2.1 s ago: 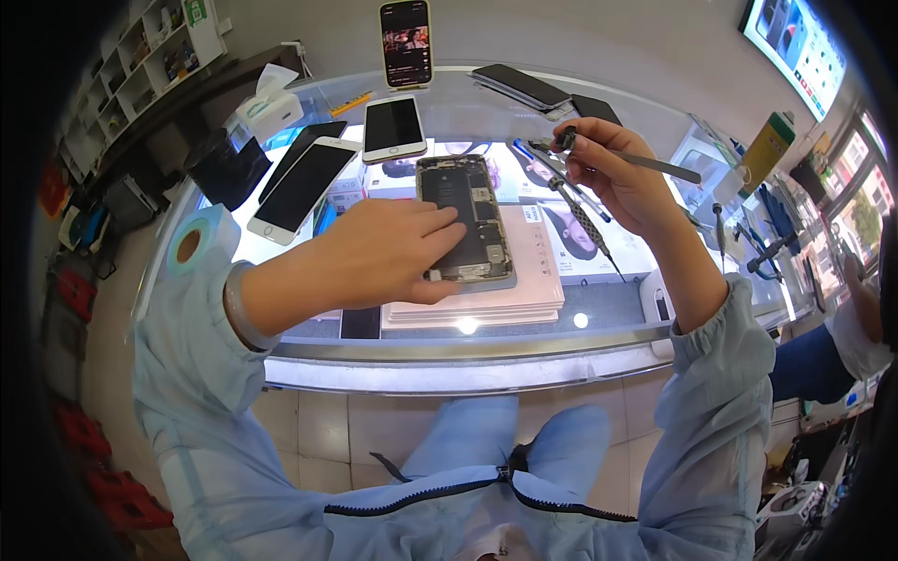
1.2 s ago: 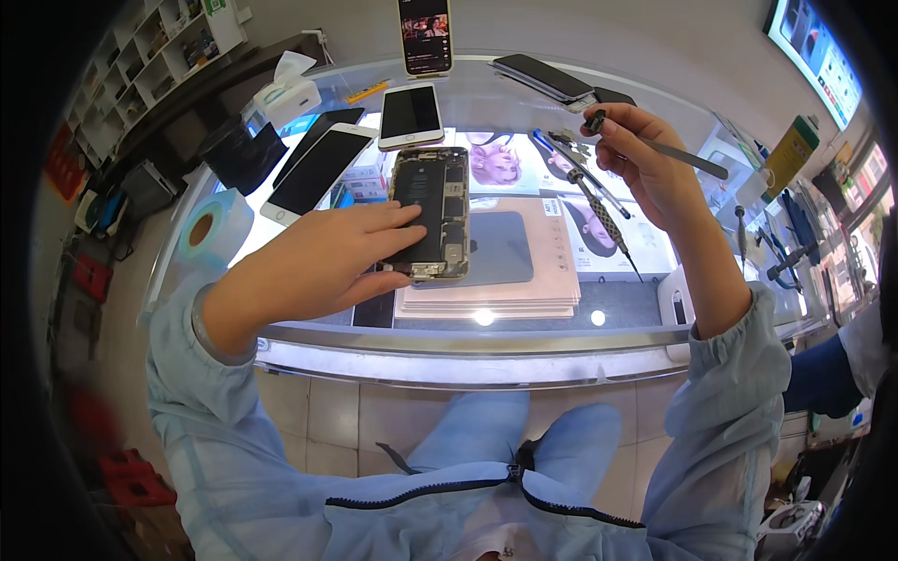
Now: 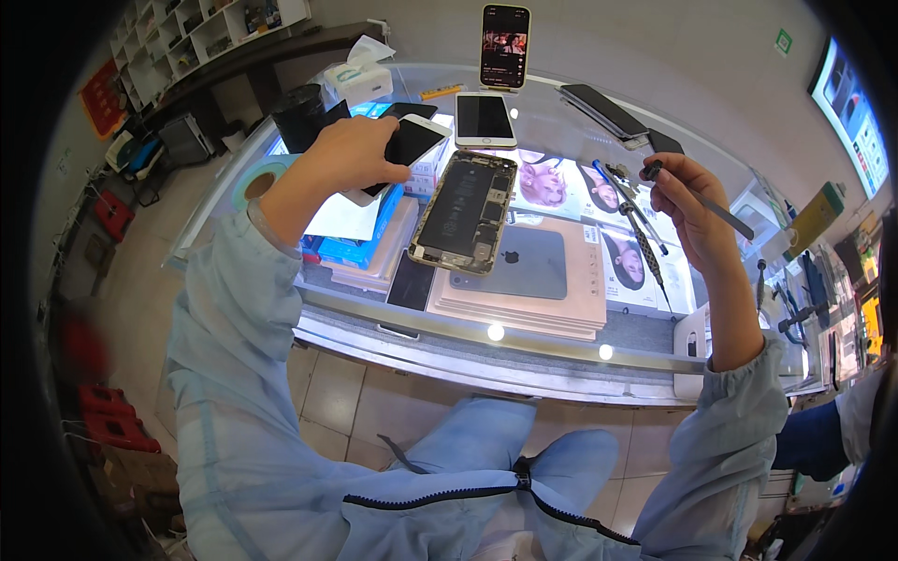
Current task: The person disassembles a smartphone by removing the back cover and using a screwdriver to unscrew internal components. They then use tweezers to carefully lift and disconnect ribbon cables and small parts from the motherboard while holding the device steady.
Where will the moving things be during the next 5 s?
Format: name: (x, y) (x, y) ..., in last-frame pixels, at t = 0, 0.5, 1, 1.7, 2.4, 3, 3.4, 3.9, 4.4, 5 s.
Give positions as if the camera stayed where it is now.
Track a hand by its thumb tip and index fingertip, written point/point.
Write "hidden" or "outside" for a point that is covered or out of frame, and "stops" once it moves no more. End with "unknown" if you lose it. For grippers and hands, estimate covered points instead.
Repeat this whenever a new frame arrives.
white-front smartphone: (397, 153) (467, 136) (459, 144) stops
smartphone body with white battery: (404, 112) (404, 112) (389, 140) (658, 339) (586, 339) (561, 332) (557, 342) (553, 354) (566, 376) (546, 368)
black phone screen panel: (404, 111) (404, 111) (389, 139) (659, 340) (587, 339) (561, 332) (557, 342) (553, 355) (569, 367) (593, 252)
metal tweezers: (713, 208) (701, 206) (693, 210) (686, 207) (652, 265) (644, 278) (688, 342) (621, 452) (630, 461) (754, 311)
small black camera module: (650, 171) (643, 175) (642, 179) (647, 178) (620, 232) (618, 235) (615, 242) stops
left hand: (405, 172)/(387, 138) (485, 154)/(452, 131) (417, 139)/(386, 117) (547, 299)/(557, 221) (557, 374)/(531, 269) (482, 422)/(598, 320) (512, 419)/(589, 305) (521, 410)/(567, 306) (527, 390)/(591, 288) (548, 243)/(551, 224)
right hand: (658, 170)/(645, 164) (649, 174)/(637, 170) (646, 177)/(635, 172) (645, 180)/(639, 172) (624, 239)/(618, 225) (624, 243)/(617, 226) (632, 310)/(642, 257) (569, 433)/(593, 368) (582, 414)/(610, 353) (718, 276)/(732, 283)

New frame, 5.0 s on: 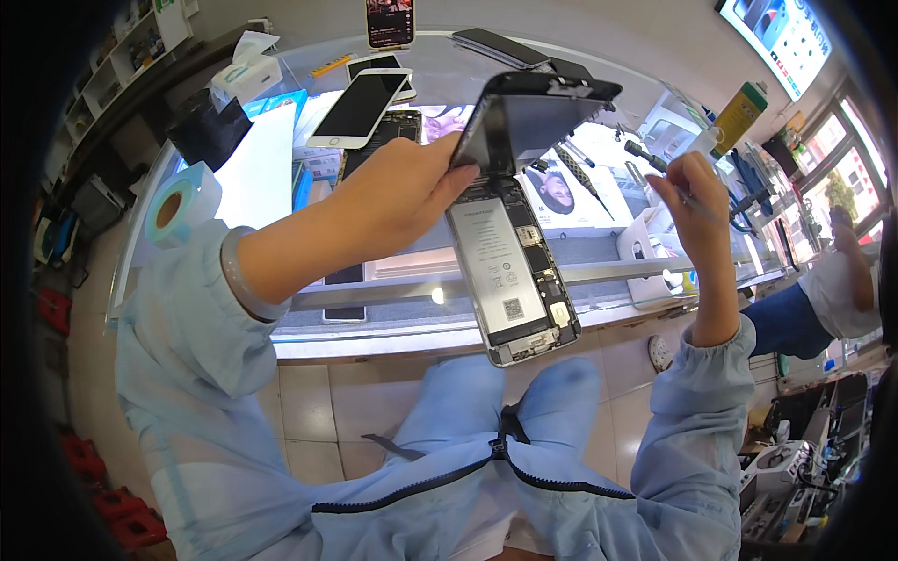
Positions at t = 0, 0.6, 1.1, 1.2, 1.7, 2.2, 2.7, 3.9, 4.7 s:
black phone screen panel: (528, 123) (482, 92) (498, 89) (498, 89) (496, 93) (494, 107) (507, 102) (511, 99) (507, 108)
metal tweezers: (697, 205) (666, 214) hidden hidden hidden hidden hidden (678, 231) (638, 270)
patterned silver precision screwdriver: (579, 175) (579, 175) (585, 120) (604, 75) (570, 116) (562, 239) (557, 278) (628, 218) (628, 218)
left hand: (471, 179)/(470, 160) (430, 153)/(419, 49) (439, 179)/(474, 173) (440, 182)/(473, 172) (432, 190)/(462, 184) (450, 248)/(462, 185) (467, 242)/(467, 185) (472, 238)/(472, 180) (465, 236)/(470, 179)
right hand: (652, 179)/(668, 183) (651, 179)/(644, 171) (589, 125)/(595, 79) (613, 88)/(638, 28) (585, 137)/(624, 45) (572, 250)/(556, 244) (587, 267)/(563, 261) (668, 199)/(665, 176) (619, 270)/(610, 257)

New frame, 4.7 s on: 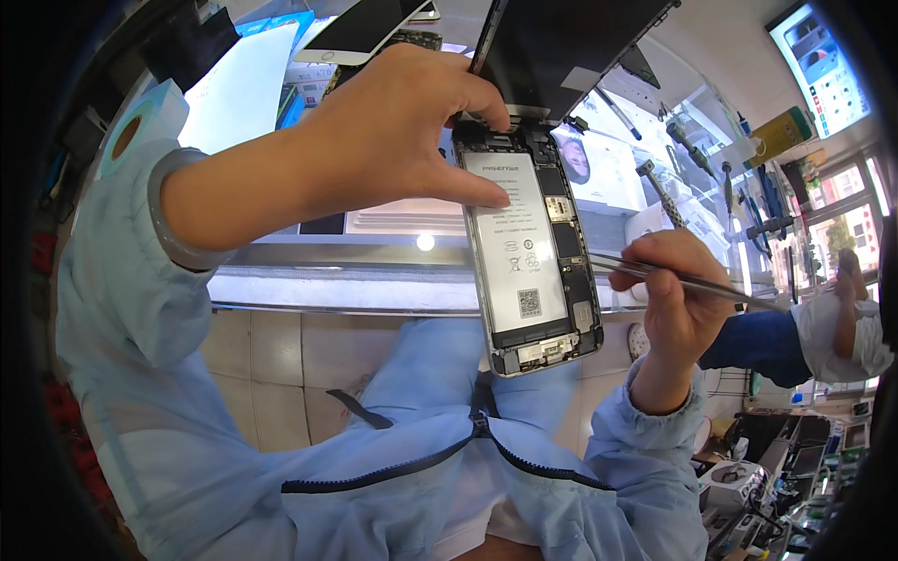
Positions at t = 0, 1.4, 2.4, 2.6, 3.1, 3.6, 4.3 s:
black phone screen panel: (561, 48) (600, 48) (594, 45) (590, 44) (585, 41) (585, 41) (592, 36)
metal tweezers: (681, 280) (632, 340) (641, 342) (710, 314) (696, 210) (686, 201) (688, 201)
left hand: (476, 192)/(495, 123) (482, 202)/(512, 135) (478, 202)/(501, 134) (479, 203)/(500, 137) (483, 201)/(505, 134) (483, 202)/(502, 134) (493, 203)/(503, 131)
right hand: (660, 276)/(651, 256) (589, 316)/(617, 318) (603, 309)/(630, 313) (682, 266)/(697, 271) (708, 231)/(710, 221) (681, 232)/(688, 213) (707, 223)/(705, 206)

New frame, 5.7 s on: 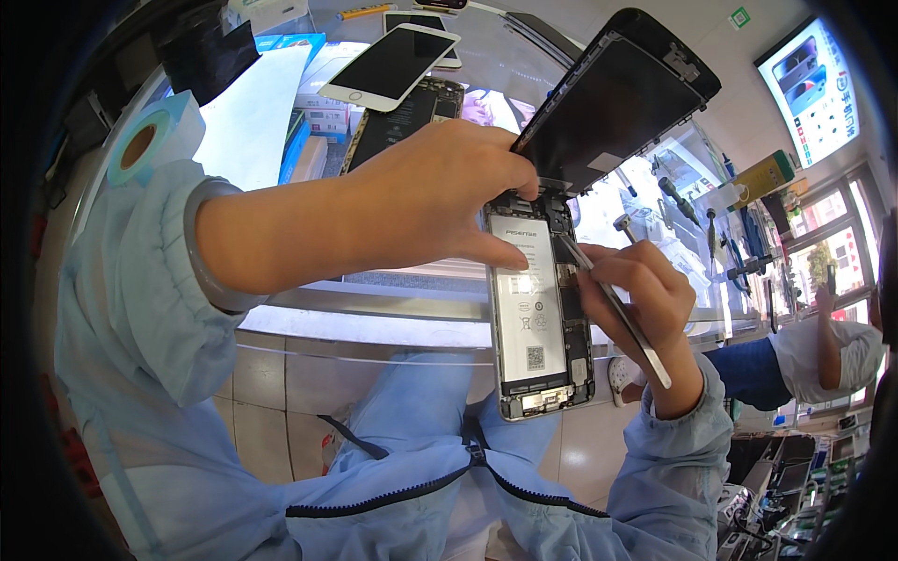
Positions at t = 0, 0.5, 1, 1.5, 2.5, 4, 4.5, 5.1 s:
metal tweezers: (613, 304) (639, 309) (636, 287) (642, 282) (641, 284) (643, 286) (638, 292) (649, 291)
right hand: (584, 279)/(593, 270) (607, 277)/(619, 270) (602, 263)/(613, 254) (602, 264)/(611, 253) (596, 263)/(607, 254) (604, 265)/(607, 258) (595, 267)/(604, 259) (614, 265)/(624, 254)

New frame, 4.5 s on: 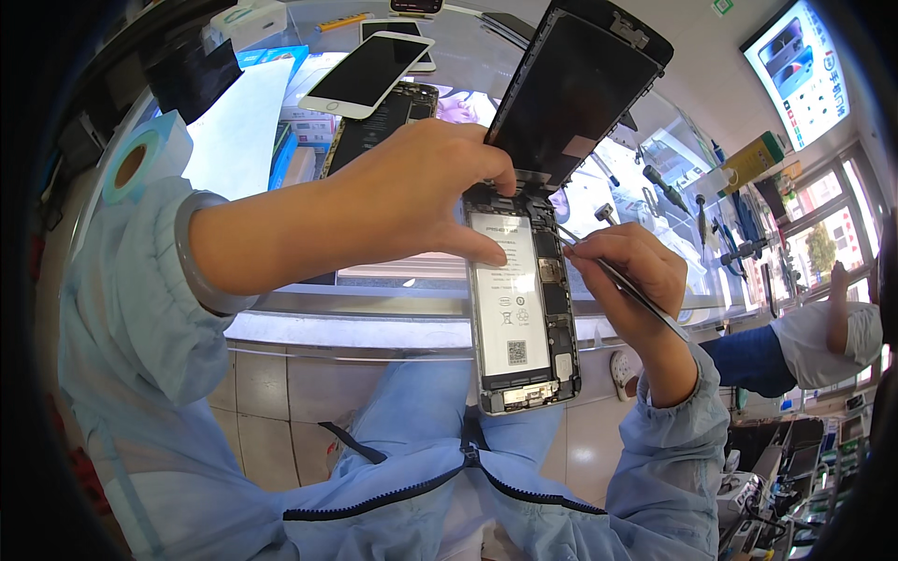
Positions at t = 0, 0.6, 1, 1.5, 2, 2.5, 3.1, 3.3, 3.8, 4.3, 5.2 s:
black phone screen panel: (575, 91) (578, 92) (577, 92) (577, 95) (579, 96) (581, 95) (579, 95) (577, 95) (581, 97) (588, 102) (497, 19)
metal tweezers: (623, 282) (633, 279) (618, 280) (609, 298) (608, 299) (619, 283) (622, 270) (605, 295) (642, 284) (624, 279) (623, 272)
left hand: (481, 255)/(498, 191) (481, 258)/(499, 193) (490, 257)/(500, 193) (491, 258)/(500, 193) (491, 257)/(502, 194) (491, 258)/(503, 195) (485, 260)/(501, 195) (488, 260)/(502, 194) (486, 266)/(505, 198) (484, 267)/(506, 199) (419, 113)/(451, 114)
right hand: (579, 259)/(585, 251) (597, 255)/(605, 243) (574, 262)/(584, 248) (567, 272)/(581, 263) (568, 269)/(581, 258) (578, 263)/(586, 248) (577, 263)/(585, 242) (570, 276)/(576, 260) (609, 264)/(614, 248) (633, 254)/(625, 243) (636, 244)/(629, 233)

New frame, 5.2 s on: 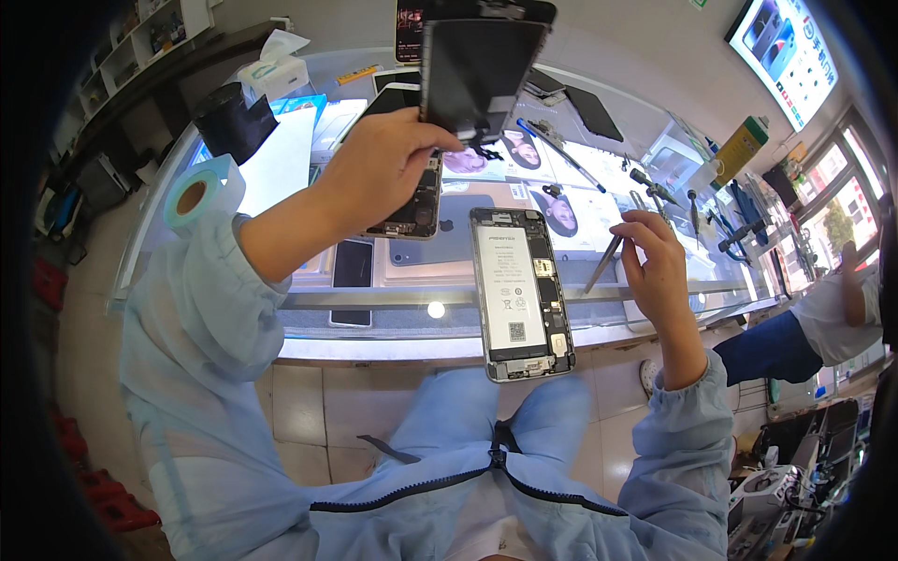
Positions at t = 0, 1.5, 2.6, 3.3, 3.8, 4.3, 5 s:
black phone screen panel: (478, 70) (477, 104) (473, 81) (477, 105) (483, 104) stops
patterned silver precision screwdriver: (638, 202) (628, 174) (579, 141) (565, 159) (568, 185) (565, 186) (570, 226)
left hand: (430, 152)/(454, 151) (447, 203)/(462, 180) (483, 256)/(498, 150) (482, 260)/(501, 162) (489, 255)/(504, 166) stops
right hand: (627, 240)/(619, 232) (631, 197)/(623, 185) (565, 169)/(618, 88) (563, 192)/(623, 101) (565, 211)/(619, 151) (561, 225)/(580, 165) (569, 264)/(569, 200)

